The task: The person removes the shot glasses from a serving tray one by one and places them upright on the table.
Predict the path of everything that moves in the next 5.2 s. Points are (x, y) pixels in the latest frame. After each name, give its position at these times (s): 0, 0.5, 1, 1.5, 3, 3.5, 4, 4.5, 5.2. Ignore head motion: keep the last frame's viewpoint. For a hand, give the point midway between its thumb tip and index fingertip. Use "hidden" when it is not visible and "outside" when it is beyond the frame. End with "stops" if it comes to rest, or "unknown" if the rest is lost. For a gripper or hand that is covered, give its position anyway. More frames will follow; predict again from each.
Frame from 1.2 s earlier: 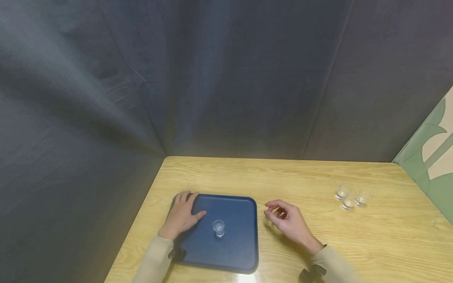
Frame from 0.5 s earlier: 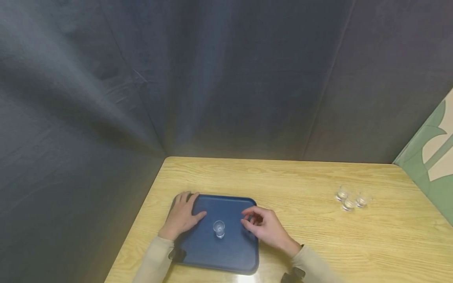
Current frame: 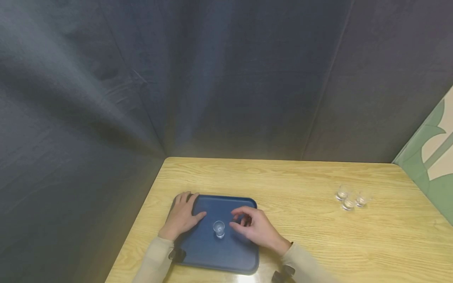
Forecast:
clear shot glass: (219, 229) (219, 229) (219, 229) (218, 228) (227, 225) (237, 220) (246, 215) (257, 213) (282, 208)
right hand: (236, 221) (228, 224) (225, 228) (223, 230) (231, 226) (241, 220) (250, 215) (261, 212) (288, 205)

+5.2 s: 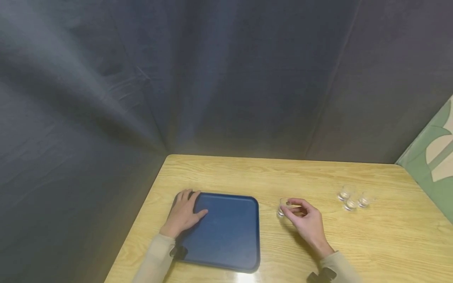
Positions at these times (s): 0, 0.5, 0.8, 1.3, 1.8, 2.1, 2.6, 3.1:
clear shot glass: (284, 208) (304, 204) (313, 203) (339, 195) (370, 198) (370, 202) (367, 205) (361, 207)
right hand: (290, 204) (311, 202) (321, 200) (349, 193) (380, 194) (380, 200) (375, 204) (369, 205)

